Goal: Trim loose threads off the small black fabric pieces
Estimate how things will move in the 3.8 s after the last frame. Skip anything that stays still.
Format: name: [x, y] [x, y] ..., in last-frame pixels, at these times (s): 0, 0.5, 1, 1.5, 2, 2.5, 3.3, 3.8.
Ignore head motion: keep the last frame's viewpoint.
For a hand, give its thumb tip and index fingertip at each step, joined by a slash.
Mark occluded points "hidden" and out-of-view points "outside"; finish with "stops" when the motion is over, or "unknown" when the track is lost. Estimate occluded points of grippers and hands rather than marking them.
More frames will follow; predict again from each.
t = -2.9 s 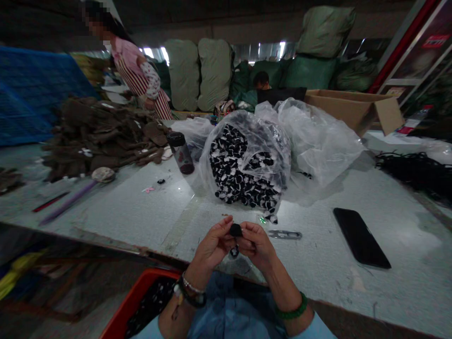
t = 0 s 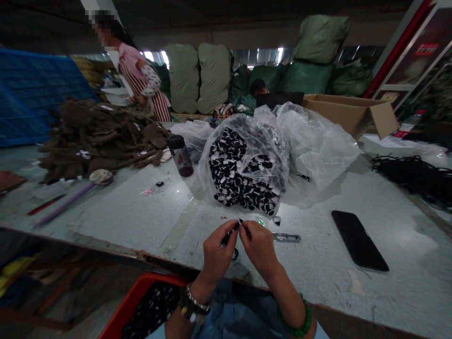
small black fabric piece: [239, 223] [230, 232] [232, 230] [235, 229] [236, 227] [232, 233] [236, 231] [242, 233]
left hand: [236, 234]/[237, 223] [230, 226]/[227, 218] [230, 234]/[233, 223] [231, 231]/[230, 223] [231, 231]/[230, 223] [229, 227]/[223, 219] [232, 227]/[227, 217] [241, 237]/[234, 233]
right hand: [242, 227]/[239, 230] [239, 231]/[236, 238] [236, 234]/[236, 235] [241, 231]/[240, 235] [241, 228]/[240, 233] [236, 231]/[236, 236] [244, 224]/[247, 230] [243, 234]/[239, 238]

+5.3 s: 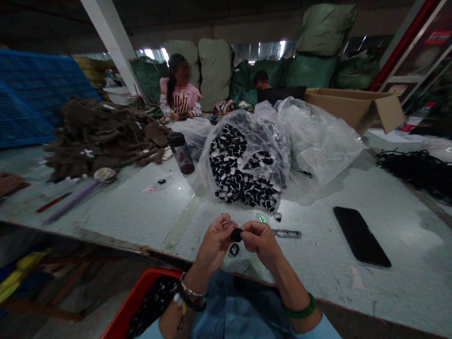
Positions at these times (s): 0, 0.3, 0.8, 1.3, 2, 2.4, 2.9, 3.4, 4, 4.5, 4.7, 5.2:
small black fabric piece: [237, 234] [239, 240] [232, 235] [235, 229] [234, 225] [229, 229] [229, 229] hidden hidden hidden hidden hidden
small black fabric piece: [278, 217] [278, 217] [278, 217] [278, 217] [278, 217] [278, 215] [274, 215] [241, 226] [239, 225] [237, 224] [236, 224] [233, 226]
left hand: [235, 226]/[229, 221] [239, 228]/[233, 219] [236, 228]/[233, 216] [234, 228]/[229, 218] [231, 226]/[229, 217] [224, 224]/[219, 219] [236, 226]/[233, 224] [237, 228]/[235, 220] [236, 228]/[229, 215] [236, 228]/[229, 214] [235, 228]/[229, 214] [230, 232]/[226, 212]
right hand: [243, 234]/[244, 234] [248, 241]/[246, 240] [244, 227]/[245, 236] [244, 230]/[242, 233] [280, 211]/[280, 211] [285, 214]/[285, 217] [275, 216]/[275, 219] [248, 224]/[242, 222] [250, 229]/[244, 225] [242, 231]/[241, 232] [241, 229]/[239, 231] [238, 227]/[236, 232]

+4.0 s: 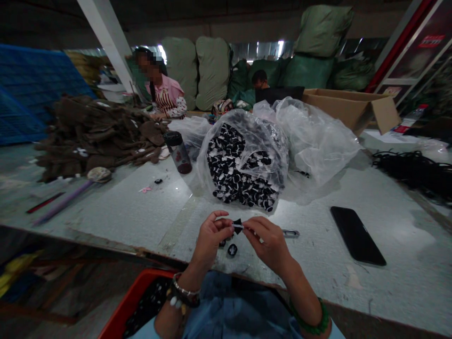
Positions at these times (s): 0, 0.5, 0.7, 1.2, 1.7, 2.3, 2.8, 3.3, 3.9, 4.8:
right hand: [248, 230]/[242, 226] [240, 232]/[239, 233] [240, 230]/[237, 232] [237, 228]/[234, 233] [240, 225]/[237, 227] [237, 227]/[237, 231] [239, 222]/[235, 222] [235, 226]/[234, 229] [241, 223]/[240, 226] [240, 226]/[237, 228]

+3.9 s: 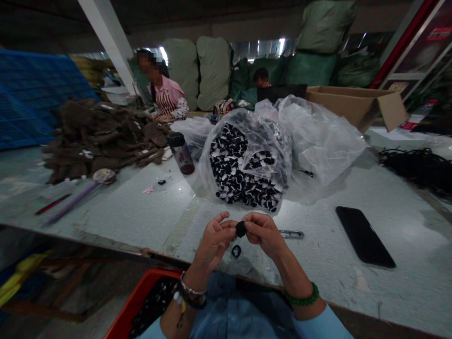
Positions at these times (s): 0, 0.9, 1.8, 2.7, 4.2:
right hand: [245, 225]/[244, 227] [244, 227]/[241, 230] [244, 235]/[241, 238] [250, 227]/[250, 234] [251, 231]/[251, 235]

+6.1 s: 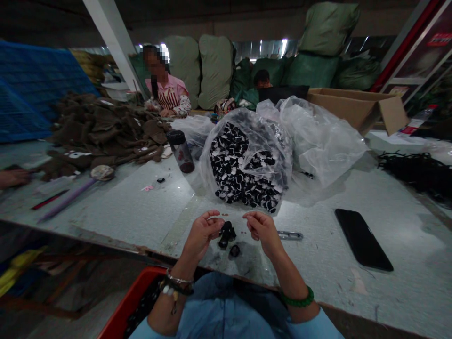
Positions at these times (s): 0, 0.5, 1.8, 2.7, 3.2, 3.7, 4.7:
small black fabric piece: [227, 228] [229, 245] stops
small black fabric piece: hidden [249, 201] [241, 226] [236, 222] [236, 224] [234, 228] [230, 225]
left hand: [224, 223]/[220, 214] [229, 232]/[228, 226] [236, 228]/[234, 220] [234, 223]/[234, 221] [234, 231]/[235, 222] [230, 226]/[226, 211] [231, 229]/[229, 212]
right hand: [247, 217]/[243, 219] [253, 205]/[251, 203] [249, 223]/[247, 226] [241, 225]/[239, 227] [241, 226]/[240, 232] [242, 226]/[240, 230] [237, 228]/[236, 227]

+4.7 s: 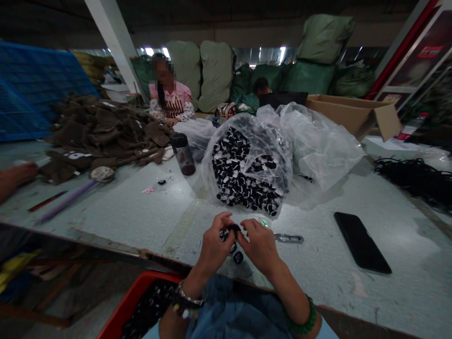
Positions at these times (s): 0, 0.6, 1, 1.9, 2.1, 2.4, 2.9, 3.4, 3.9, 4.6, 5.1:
small black fabric piece: [234, 228] [236, 225] [239, 224] [237, 229] [234, 230] [239, 231] [239, 226] [243, 230] [242, 229] [241, 237] [242, 237]
right hand: [241, 231]/[240, 230] [241, 228]/[241, 234] [242, 228]/[242, 235] [244, 227]/[239, 231] [239, 225]/[239, 232] [245, 226]/[244, 231] [244, 231]/[243, 235] [246, 229]/[245, 232] [250, 230]/[248, 234] [249, 238]/[248, 239] [247, 235]/[249, 239]

